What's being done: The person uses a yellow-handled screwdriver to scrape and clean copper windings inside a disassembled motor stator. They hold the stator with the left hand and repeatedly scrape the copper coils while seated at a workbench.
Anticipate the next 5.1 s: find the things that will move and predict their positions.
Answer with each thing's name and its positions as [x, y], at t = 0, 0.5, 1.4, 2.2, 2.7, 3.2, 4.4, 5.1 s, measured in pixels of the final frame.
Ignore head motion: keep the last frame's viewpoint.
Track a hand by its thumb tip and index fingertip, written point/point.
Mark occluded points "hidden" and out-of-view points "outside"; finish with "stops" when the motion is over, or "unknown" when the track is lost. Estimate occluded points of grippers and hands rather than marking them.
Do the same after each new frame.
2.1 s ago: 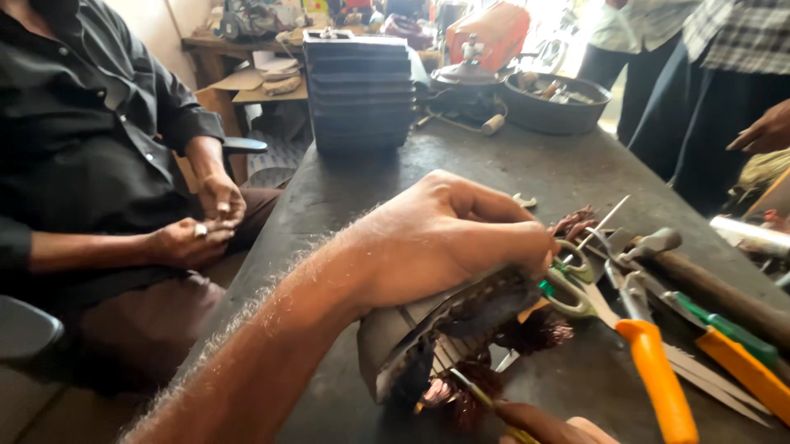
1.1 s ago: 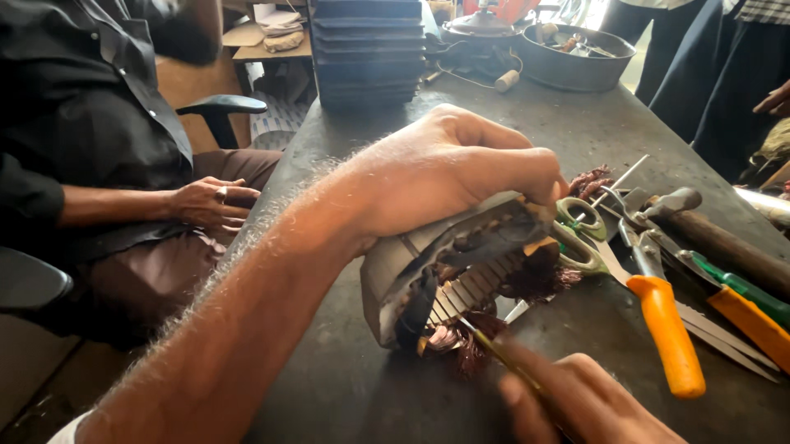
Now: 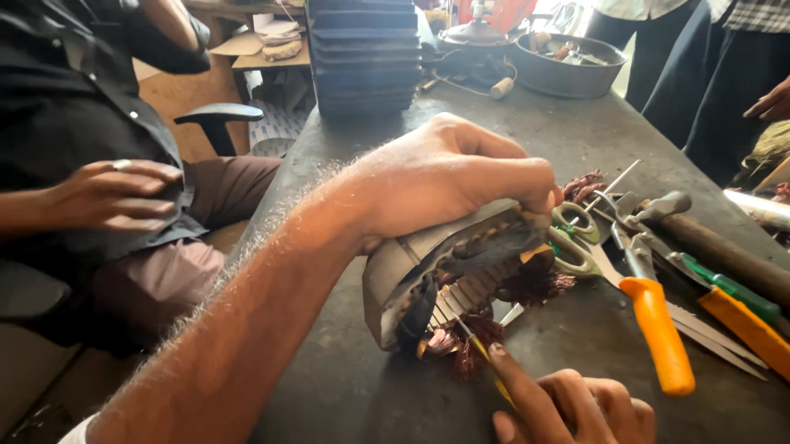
motor stator with copper windings: [454, 280] [463, 278] [461, 251] [444, 275] [445, 279] [445, 282] [446, 281] [455, 274]
yellow-handled screwdriver: [496, 372] [493, 364] [513, 357] [512, 387] [507, 379] [506, 373] [499, 374] [510, 369]
left hand: [544, 189]/[539, 219] [546, 183]/[546, 213] [507, 138]/[522, 166] [523, 180]/[525, 208] [527, 184]/[526, 207] [528, 187]/[529, 208] [526, 174]/[526, 204] [537, 171]/[539, 198]
right hand: [512, 401]/[506, 356] [489, 419]/[508, 351] [521, 401]/[522, 335] [519, 402]/[520, 371] [517, 387]/[510, 358] [509, 394]/[505, 357] [499, 396]/[499, 355] [514, 389]/[514, 357]

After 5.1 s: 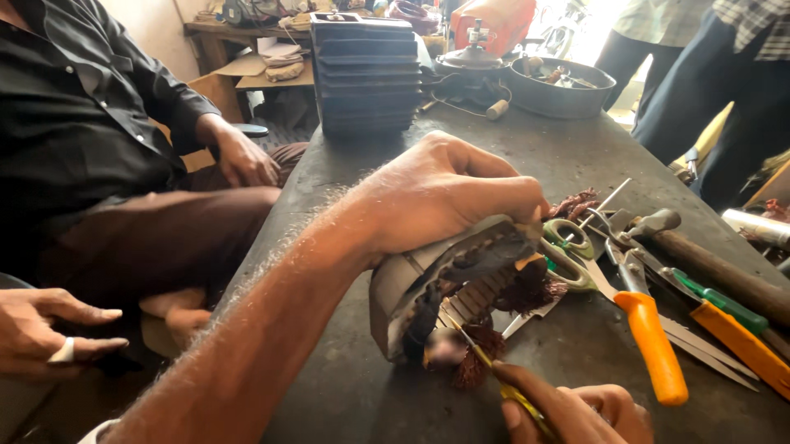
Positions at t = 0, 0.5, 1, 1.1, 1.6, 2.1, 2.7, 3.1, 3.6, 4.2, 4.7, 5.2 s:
motor stator with copper windings: [457, 292] [462, 302] [460, 293] [467, 292] [457, 292] [457, 292] [457, 299] [476, 290] [477, 289] [479, 301] [470, 299] [462, 292]
yellow-handled screwdriver: [505, 387] [499, 379] [492, 370] [491, 368] [490, 378] [495, 376] [498, 387] [536, 378] [511, 368] [481, 355] [529, 381] [536, 381]
left hand: [531, 200]/[532, 224] [535, 216]/[543, 226] [524, 191]/[527, 218] [525, 188]/[527, 210] [521, 195]/[533, 208] [522, 194]/[528, 210] [526, 203]/[532, 219] [567, 194]/[566, 223] [549, 225]/[563, 231] [552, 215]/[563, 228] [542, 211]/[549, 228] [538, 206]/[540, 224]
right hand: [509, 408]/[508, 376] [560, 374]/[558, 343] unknown

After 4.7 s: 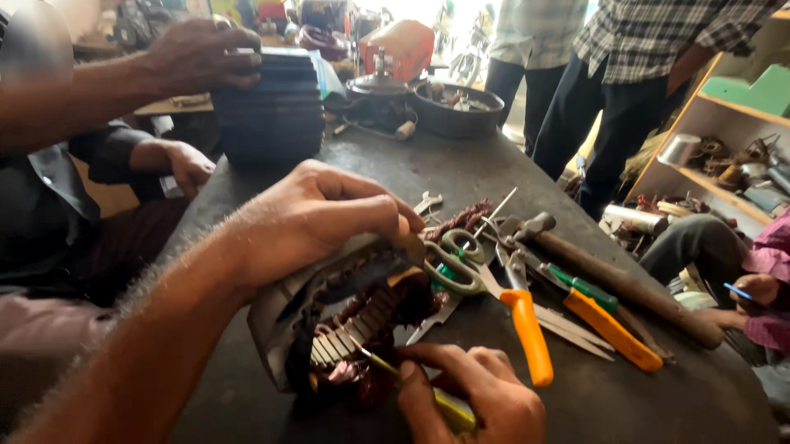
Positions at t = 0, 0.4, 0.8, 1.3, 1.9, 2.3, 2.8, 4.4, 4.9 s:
motor stator with copper windings: [337, 314] [334, 309] [334, 309] [324, 295] [338, 284] [343, 305] [348, 287] [366, 297] [335, 297]
yellow-handled screwdriver: [417, 384] [417, 382] [423, 389] [432, 398] [434, 391] [429, 389] [426, 384] hidden hidden
left hand: [391, 224]/[408, 239] [392, 219]/[405, 235] [386, 219]/[400, 231] [382, 218]/[399, 228] [384, 233]/[401, 248] [365, 215]/[393, 230] [321, 219]/[349, 243] [324, 312]/[336, 286] [309, 312]/[315, 264]
right hand: [409, 374]/[412, 348] [411, 373]/[415, 349] [415, 376]/[421, 359] [424, 388]/[426, 370] [422, 380]/[432, 355] [410, 389]/[421, 367] [411, 390]/[418, 352] unknown

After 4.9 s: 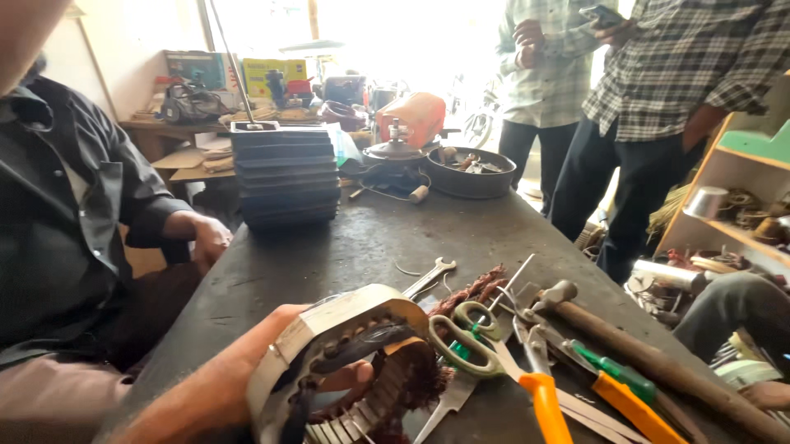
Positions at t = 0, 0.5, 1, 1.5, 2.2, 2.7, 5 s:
motor stator with copper windings: [346, 376] [354, 393] [366, 365] [363, 369] [374, 371] [370, 373] [372, 366]
left hand: [319, 392]/[327, 340] [350, 385]/[356, 349] [352, 388]/[360, 368] [346, 362]/[354, 356] [349, 344]/[369, 314] [358, 348]/[378, 328] [361, 352]/[379, 298]

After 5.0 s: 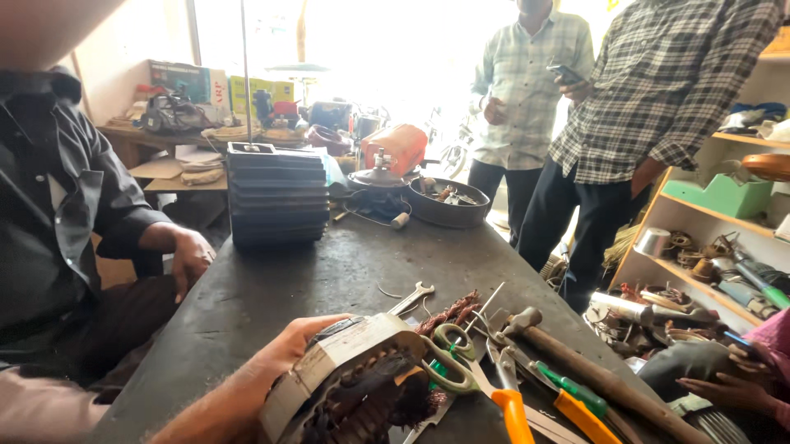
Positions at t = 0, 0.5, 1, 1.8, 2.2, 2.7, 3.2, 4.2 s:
motor stator with copper windings: [346, 388] [343, 397] [344, 407] [339, 403] [337, 405] [338, 402] [344, 398] [342, 410]
yellow-handled screwdriver: hidden hidden outside outside outside outside [455, 433] outside
left hand: [337, 376]/[353, 325] [344, 377]/[365, 332] [338, 370]/[353, 321] [344, 374]/[367, 347] [344, 375]/[370, 339] [346, 377]/[363, 358] [344, 377]/[365, 345] [338, 378]/[355, 358]

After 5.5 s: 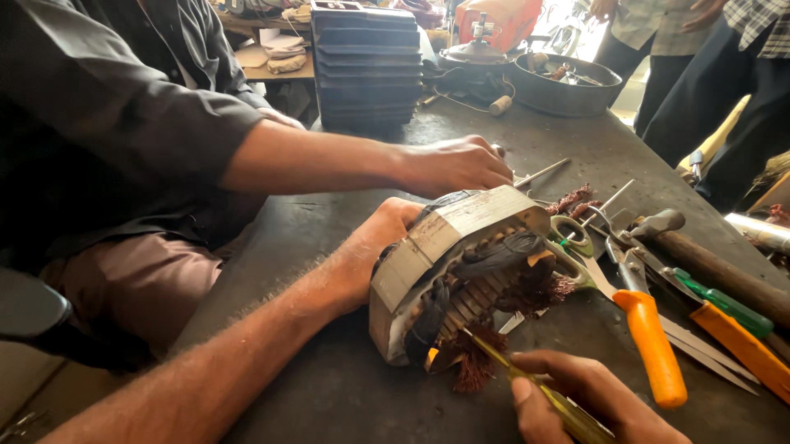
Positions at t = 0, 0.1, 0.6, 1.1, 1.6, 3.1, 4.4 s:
yellow-handled screwdriver: [535, 386] [532, 386] [532, 372] [529, 369] [525, 366] [540, 377] [534, 386]
left hand: [452, 263]/[452, 260] [450, 264]/[447, 260] [446, 261]/[444, 241] [451, 261]/[458, 252] [449, 257]/[452, 251] [452, 267]/[462, 255] [448, 268]/[460, 251]
right hand: [523, 387]/[534, 361] [520, 384]/[529, 354] [524, 368]/[534, 356] [533, 367]/[537, 357] [534, 357]/[531, 351] [526, 362]/[536, 355] [520, 367]/[530, 352]

